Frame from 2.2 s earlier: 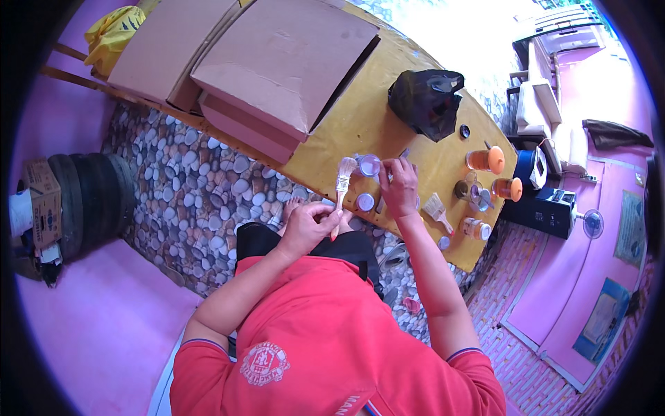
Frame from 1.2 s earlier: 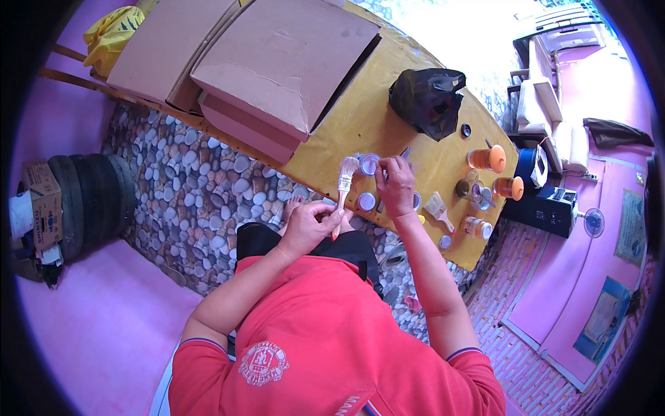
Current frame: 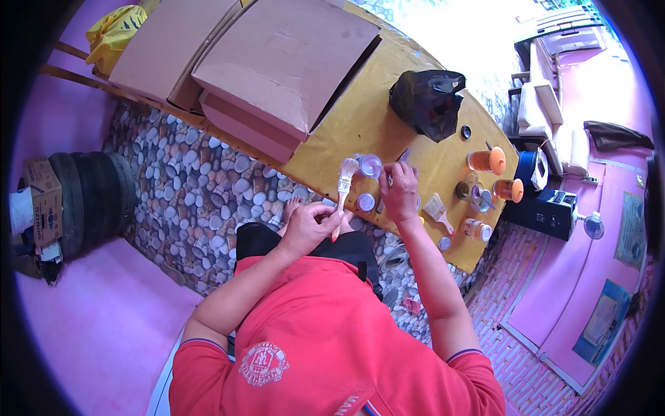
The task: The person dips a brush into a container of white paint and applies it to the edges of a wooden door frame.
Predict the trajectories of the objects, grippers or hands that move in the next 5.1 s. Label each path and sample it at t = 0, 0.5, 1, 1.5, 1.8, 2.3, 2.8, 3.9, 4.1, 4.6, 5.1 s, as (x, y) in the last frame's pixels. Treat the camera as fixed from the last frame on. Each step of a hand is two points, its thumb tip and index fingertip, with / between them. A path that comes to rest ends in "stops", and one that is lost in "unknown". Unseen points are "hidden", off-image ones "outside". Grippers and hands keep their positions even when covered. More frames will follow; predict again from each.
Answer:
right hand: (382, 173)/(386, 172) (383, 169)/(387, 168) (381, 168)/(385, 167) (379, 168)/(383, 166) (383, 170)/(388, 168) (397, 174)/(401, 173) (390, 174)/(394, 172) (380, 170)/(385, 168) (382, 175)/(386, 175) (401, 178)/(406, 179) (399, 176)/(403, 178)

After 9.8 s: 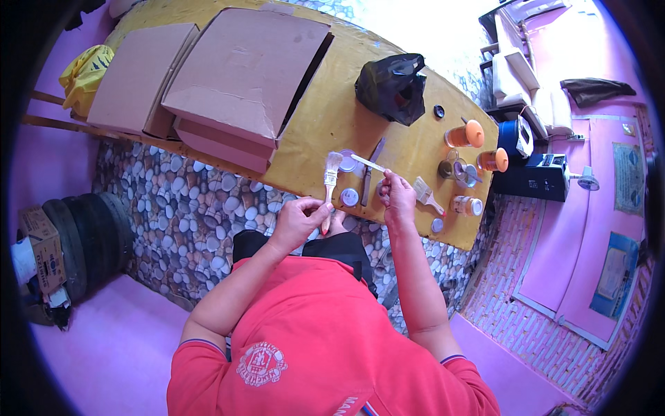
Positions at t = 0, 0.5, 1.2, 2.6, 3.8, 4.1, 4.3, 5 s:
wooden paintbrush with paint-stained bristles: (329, 188) (330, 188) (335, 188) (331, 181) (413, 223) (415, 232) (423, 243) (442, 301)
small can of white paint: (348, 161) (348, 161) (348, 161) (348, 161) (340, 163) (344, 161) (354, 160) (405, 204)
flat wooden stirring stick: (369, 163) (369, 165) (400, 182) (359, 155) hidden hidden (361, 148) (414, 180)
left hand: (331, 208)/(329, 211) (330, 207)/(328, 210) (336, 205)/(334, 209) (334, 200)/(331, 203) (344, 177)/(341, 149) (347, 175)/(348, 149) (354, 173)/(356, 149) (399, 214)/(406, 189)
right hand: (388, 170)/(387, 176) (389, 171)/(387, 177) (417, 192)/(416, 196) (363, 154)/(369, 145) (405, 245)/(401, 243) (405, 255)/(401, 252) (415, 266)/(409, 262) (430, 315)/(429, 307)

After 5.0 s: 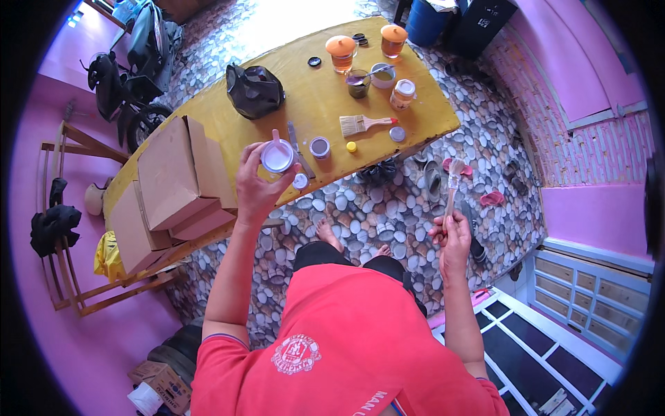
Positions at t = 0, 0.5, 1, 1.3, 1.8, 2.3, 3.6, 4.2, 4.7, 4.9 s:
wooden paintbrush with paint-stained bristles: (452, 193) (495, 227) (520, 268) (531, 285) (561, 292) (567, 297) (576, 330) (561, 346) (549, 353) (548, 357)
small can of white paint: (276, 159) (378, 190) (488, 219) (526, 218) (573, 230) (590, 244) (599, 295) (588, 309) (585, 323) (581, 331)
flat wooden stirring stick: (275, 137) (379, 165) (493, 202) (530, 208) (573, 228) (589, 245) (596, 299) (585, 313) (583, 325) (579, 334)
left hand: (294, 167)/(277, 148) (390, 200)/(376, 173) (486, 232)/(485, 206) (519, 232)/(525, 208) (563, 238)/(573, 223) (582, 249)/(590, 241) (594, 297)/(597, 296) (582, 311)/(586, 308) (579, 324)/(583, 322) (576, 331)/(580, 331)
right hand: (451, 216)/(447, 210) (497, 249)/(494, 240) (523, 290)/(520, 283) (534, 306)/(531, 299) (559, 310)/(558, 305) (565, 310)/(563, 306) (574, 338)/(573, 335) (559, 353)/(558, 350) (547, 360)/(546, 358) (546, 363)/(545, 361)

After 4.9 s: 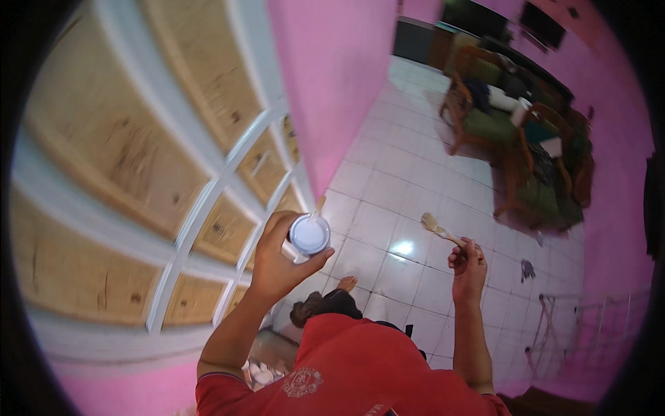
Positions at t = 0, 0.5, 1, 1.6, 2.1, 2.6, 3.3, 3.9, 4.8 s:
wooden paintbrush with paint-stained bristles: (446, 234) (496, 248) (514, 350) outside outside outside outside hidden hidden
small can of white paint: (308, 236) (417, 191) (501, 257) (511, 363) (495, 402) (488, 407) outside outside outside
flat wooden stirring stick: (319, 207) (433, 181) (516, 261) (512, 375) outside outside outside outside outside
left hand: (329, 253)/(309, 218) (418, 211)/(428, 180) (489, 268)/(511, 256) (496, 366)/(517, 367) (485, 403)/(499, 409) (479, 406)/(492, 414) outside outside outside
right hand: (474, 241)/(465, 240) (508, 265)/(501, 259) (508, 364)/(509, 361) outside outside outside outside unknown

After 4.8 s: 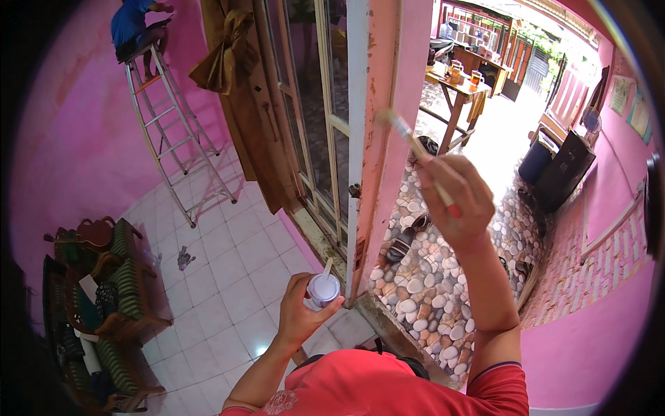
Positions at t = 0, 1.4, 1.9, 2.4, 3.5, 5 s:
wooden paintbrush with paint-stained bristles: (416, 149) (390, 280) (372, 288) (378, 275) (406, 250) (428, 102)
small can of white paint: (323, 290) (343, 284) (346, 282) (346, 283) (354, 272) (322, 291)
flat wooden stirring stick: (327, 269) (351, 260) (353, 259) (353, 260) (361, 246) (329, 270)
left hand: (342, 300)/(321, 280) (359, 294)/(341, 268) (361, 296)/(343, 265) (363, 295)/(343, 266) (371, 285)/(352, 256) (339, 303)/(322, 282)
right hand: (417, 180)/(424, 163) (407, 288)/(408, 275) (386, 302)/(382, 287) (394, 277)/(393, 270) (432, 228)/(424, 238) (432, 65)/(441, 104)

